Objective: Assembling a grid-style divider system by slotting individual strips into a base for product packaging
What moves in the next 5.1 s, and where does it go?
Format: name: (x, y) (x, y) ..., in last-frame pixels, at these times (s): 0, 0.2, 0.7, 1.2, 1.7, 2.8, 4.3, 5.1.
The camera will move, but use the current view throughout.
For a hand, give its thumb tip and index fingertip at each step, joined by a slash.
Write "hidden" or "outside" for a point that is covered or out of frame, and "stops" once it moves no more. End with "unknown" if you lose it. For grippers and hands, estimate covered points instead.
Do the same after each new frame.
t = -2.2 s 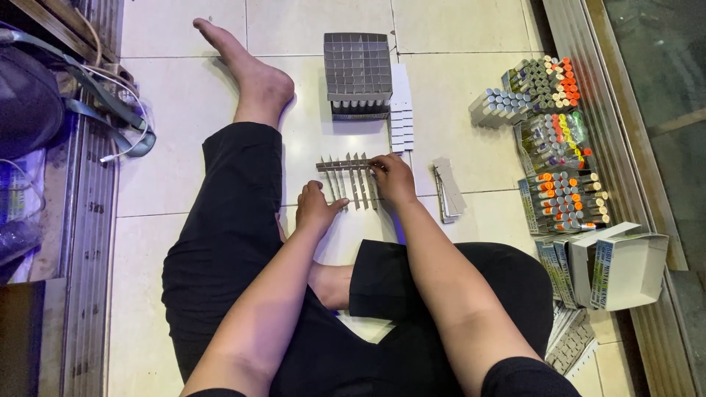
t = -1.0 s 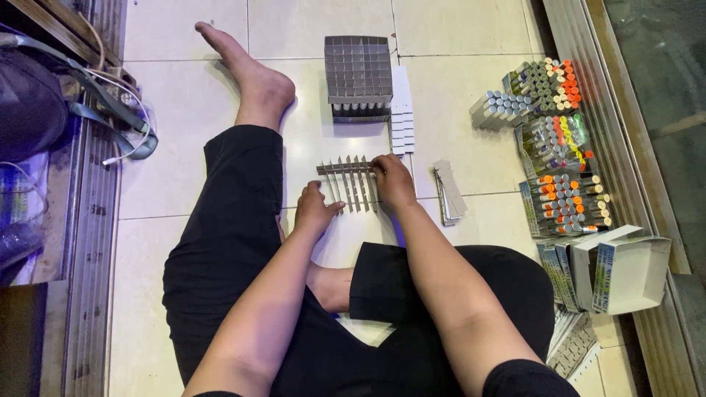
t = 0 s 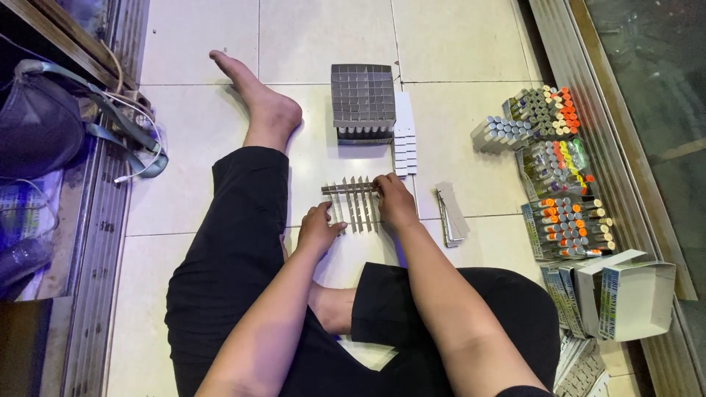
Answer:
left hand: (345, 224)/(329, 205) (345, 225)/(330, 205) (346, 227)/(321, 198) (346, 226)/(323, 200) (345, 222)/(322, 196) (343, 216)/(325, 192) (336, 213)/(315, 197) (328, 213)/(314, 203)
right hand: (379, 190)/(375, 188) (380, 189)/(376, 188) (384, 194)/(377, 188) (381, 190)/(377, 188) (381, 190)/(382, 187) (378, 191)/(376, 189) (454, 207)/(460, 205) (466, 215)/(466, 212)

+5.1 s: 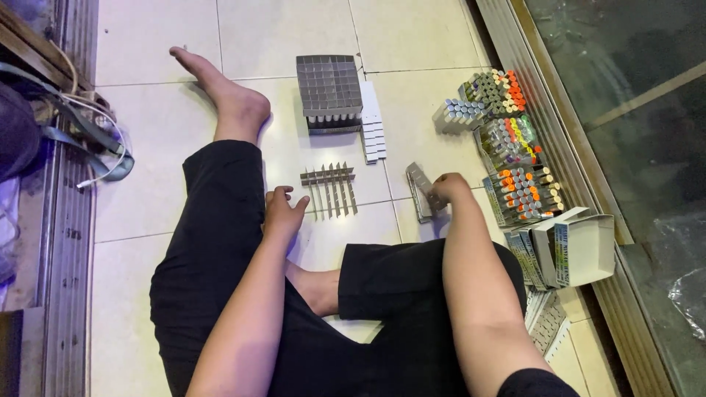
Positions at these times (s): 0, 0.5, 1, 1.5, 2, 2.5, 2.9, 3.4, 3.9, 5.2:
gray slotted cardboard strip: (428, 190) (326, 186) stops
left hand: (306, 199)/(291, 191) (317, 190)/(313, 183) (305, 189)/(302, 184) (303, 191)/(296, 181) (309, 196)/(296, 189) (322, 209)/(299, 197) stops
right hand: (435, 190)/(435, 189) (345, 187)/(342, 181) (362, 184)/(355, 172) (358, 177)/(356, 174) stops

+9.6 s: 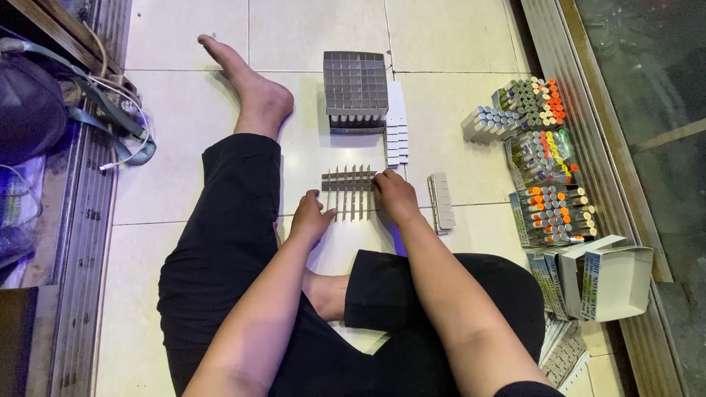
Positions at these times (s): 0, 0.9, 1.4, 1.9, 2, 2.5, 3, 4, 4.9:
left hand: (335, 212)/(317, 195) (336, 211)/(317, 193) (335, 210)/(317, 188) (332, 211)/(332, 187) (332, 211)/(332, 188) (334, 213)/(334, 187) (335, 214)/(332, 184) (334, 211)/(319, 188) (325, 210)/(306, 197)
right hand: (378, 190)/(375, 185) (379, 187)/(374, 184) (377, 188)/(375, 184) (379, 188)/(376, 184) (379, 188)/(376, 184) (378, 189)/(376, 186) (377, 189)/(375, 186) (377, 189)/(375, 186) (438, 205)/(451, 203)

